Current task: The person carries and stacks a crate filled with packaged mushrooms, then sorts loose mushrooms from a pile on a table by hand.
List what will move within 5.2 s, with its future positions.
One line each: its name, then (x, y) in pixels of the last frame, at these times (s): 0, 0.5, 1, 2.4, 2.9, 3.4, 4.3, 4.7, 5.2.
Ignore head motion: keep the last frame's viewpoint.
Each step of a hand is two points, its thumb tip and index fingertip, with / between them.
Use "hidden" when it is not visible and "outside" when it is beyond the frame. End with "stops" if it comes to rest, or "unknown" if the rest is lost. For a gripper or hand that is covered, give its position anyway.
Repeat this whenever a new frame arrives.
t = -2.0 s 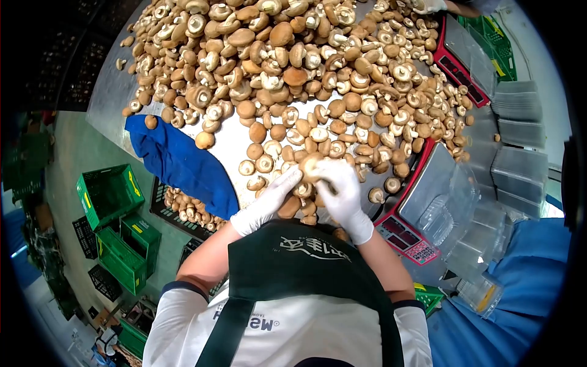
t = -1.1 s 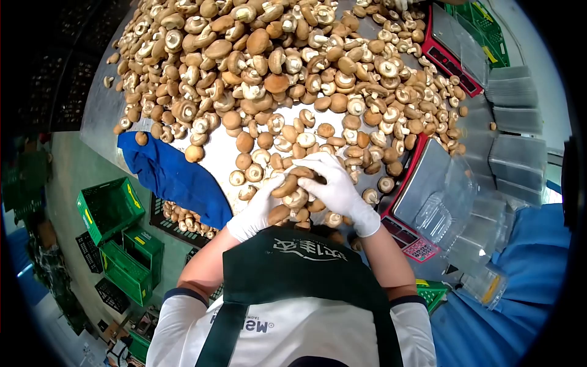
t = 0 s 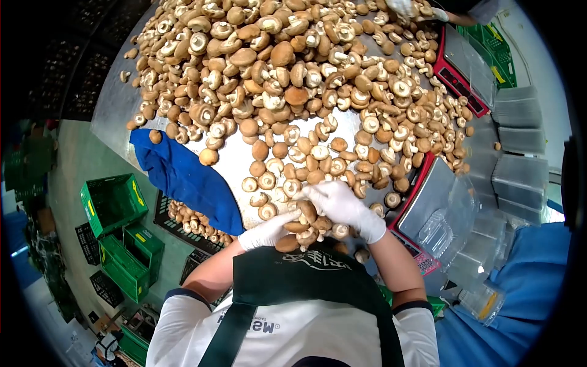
handful of brown mushrooms: (301, 228) (293, 217) (283, 209) (271, 202) (271, 202) (333, 208) (449, 247) (447, 242) (447, 242)
few large shiitake mushrooms: hidden hidden hidden (330, 77) (296, 105) (408, 198) (465, 261) (464, 252) hidden
left hand: (298, 208)/(315, 214) (286, 201)/(301, 200) (269, 192)/(287, 193) (252, 184)/(275, 184) (250, 181)/(275, 183) (333, 181)/(356, 187) (445, 259)/(456, 252) (379, 214)/(387, 201) (284, 218)/(287, 208)
right hand: (305, 188)/(304, 193) (340, 116)/(332, 108) (316, 104)/(311, 100) (324, 87)/(332, 72) (293, 119)/(298, 92) (432, 211)/(408, 178) (461, 267)/(478, 252) (477, 255)/(485, 242) (474, 237)/(478, 227)

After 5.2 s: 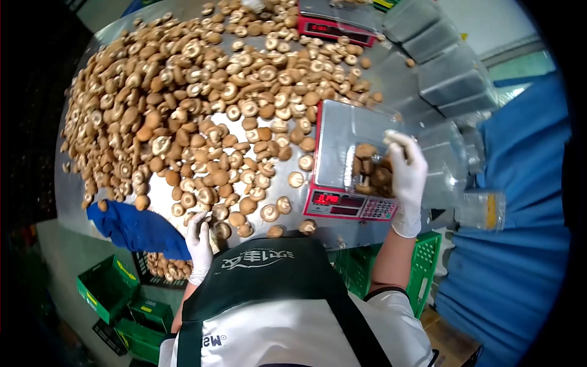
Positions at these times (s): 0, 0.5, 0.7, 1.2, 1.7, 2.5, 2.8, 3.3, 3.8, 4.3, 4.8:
handful of brown mushrooms: hidden hidden hidden hidden hidden hidden hidden hidden (220, 213) (204, 224) (207, 226)
left hand: (205, 223)/(205, 213) (220, 216)/(225, 207) (209, 230)/(213, 219) (211, 234)/(218, 224) (219, 235)/(235, 224) (200, 232)/(189, 219) (213, 212)/(203, 195) (222, 220)/(214, 198) (212, 210)/(222, 197) (190, 203)/(211, 192) (192, 214)/(214, 207)
right hand: (391, 146)/(388, 134) (355, 167)/(360, 154) (372, 164)/(374, 153) (363, 176)/(366, 158) (302, 213)/(302, 196) (258, 203)/(256, 198) (236, 164)/(231, 153) (228, 160)/(229, 144) (221, 186)/(222, 182) (214, 184)/(208, 163) (308, 239)/(319, 225)

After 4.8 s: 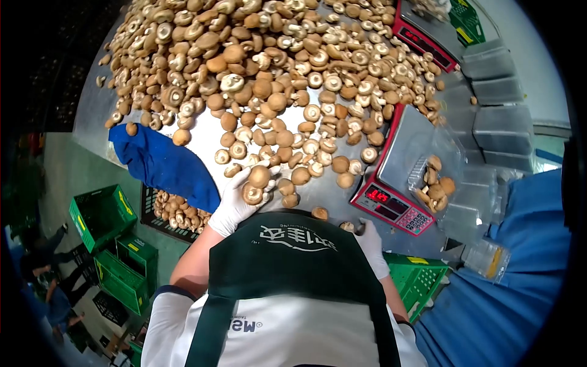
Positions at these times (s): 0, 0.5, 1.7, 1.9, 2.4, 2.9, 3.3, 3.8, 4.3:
handful of brown mushrooms: (257, 184) (265, 190) (280, 193) (286, 192) (268, 192) (262, 189) (253, 191) (243, 187) (232, 188)
left hand: (246, 166)/(270, 166) (259, 174)/(274, 167) (278, 180)/(292, 172) (280, 175)/(294, 174) (260, 173)/(278, 175) (258, 173)/(272, 176) (247, 175)/(265, 174) (236, 172)/(256, 161) (226, 184)/(242, 170)
right hand: (347, 229)/(360, 219) (338, 163)/(346, 145) (331, 150)/(342, 137) (299, 185)/(301, 165) (328, 139)/(327, 130) (292, 112)/(290, 102) (301, 131)/(301, 123) (262, 102)/(264, 80) (219, 115)/(208, 97)

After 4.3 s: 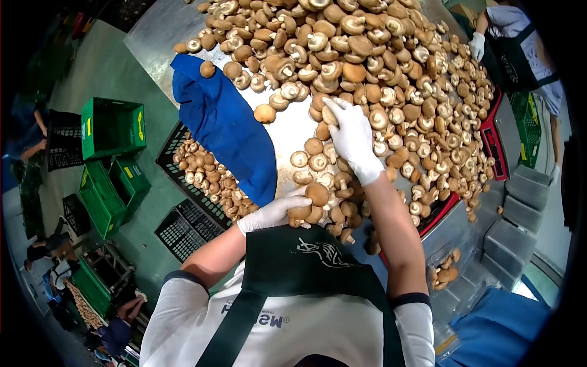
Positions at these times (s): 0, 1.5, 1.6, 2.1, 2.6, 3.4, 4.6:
handful of brown mushrooms: (308, 205) (296, 205) (299, 203) (291, 192) (289, 194) (297, 189) (309, 198)
left hand: (309, 201)/(322, 189) (294, 199)/(303, 189) (296, 196)/(302, 186) (288, 181)/(301, 175) (286, 183)/(300, 179) (287, 180)/(306, 175) (297, 188)/(315, 188)
right hand: (331, 126)/(330, 101) (332, 135)/(334, 125) (336, 134)/(339, 123) (320, 119)/(328, 111) (374, 140)/(374, 134) (325, 175)/(324, 170) (365, 133)/(370, 127)

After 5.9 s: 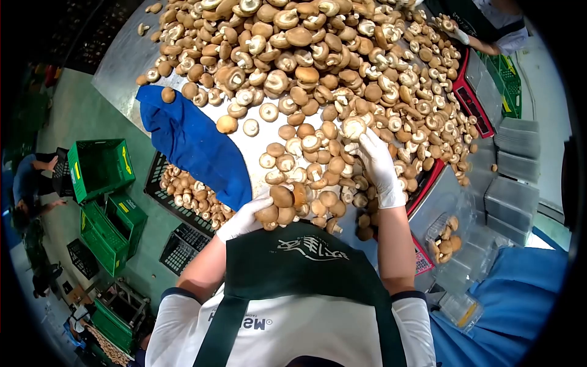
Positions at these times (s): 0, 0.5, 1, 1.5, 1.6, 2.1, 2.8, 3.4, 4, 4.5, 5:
handful of brown mushrooms: (281, 206) (282, 209) (280, 205) (278, 202) (279, 200) (276, 182) (275, 190) (273, 202) (397, 245) (455, 247) (404, 250)
pale shiitake mushroom: (354, 128) (210, 195) hidden hidden hidden hidden hidden hidden hidden hidden hidden
pair of large brown mushrooms: hidden hidden (313, 87) (325, 101) (326, 109) (302, 184) (318, 184) (288, 197) (410, 244) (463, 255) (462, 253)
left hand: (271, 199)/(289, 189) (275, 204)/(294, 194) (270, 198)/(289, 188) (267, 195)/(284, 186) (267, 191)/(284, 186) (263, 168)/(283, 164) (263, 188)/(283, 180) (257, 190)/(280, 184) (404, 237)/(404, 228) (447, 257)/(462, 238) (418, 230)/(414, 239)
right hand: (361, 135)/(352, 125) (267, 144)/(262, 122) (322, 97)/(325, 81) (344, 97)/(331, 88) (345, 107)/(335, 95) (301, 199)/(299, 169) (327, 185)/(310, 168) (282, 207)/(281, 180) (405, 254)/(420, 231) (471, 257)/(476, 247) (463, 273)/(469, 264)

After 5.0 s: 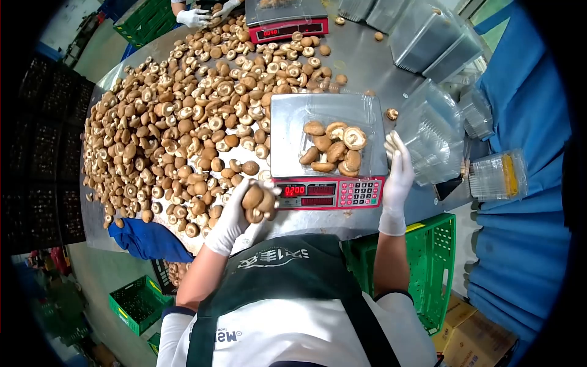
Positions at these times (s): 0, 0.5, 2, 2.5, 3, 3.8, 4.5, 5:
handful of brown mushrooms: (259, 202) (283, 240) hidden hidden hidden hidden hidden hidden
left hand: (246, 177)/(268, 184) (284, 222)/(298, 218) (300, 232)/(314, 223) (273, 220)/(274, 201) (259, 213)/(258, 196) (281, 55)/(307, 64) (298, 164)/(295, 160) (255, 132)/(260, 130)
right hand: (395, 151)/(392, 135) (288, 244)/(289, 223) (334, 166)/(335, 145) (339, 145)/(342, 127) (380, 173)/(382, 158) (357, 148)/(361, 129) (367, 169)/(365, 169) (393, 191)/(386, 186)

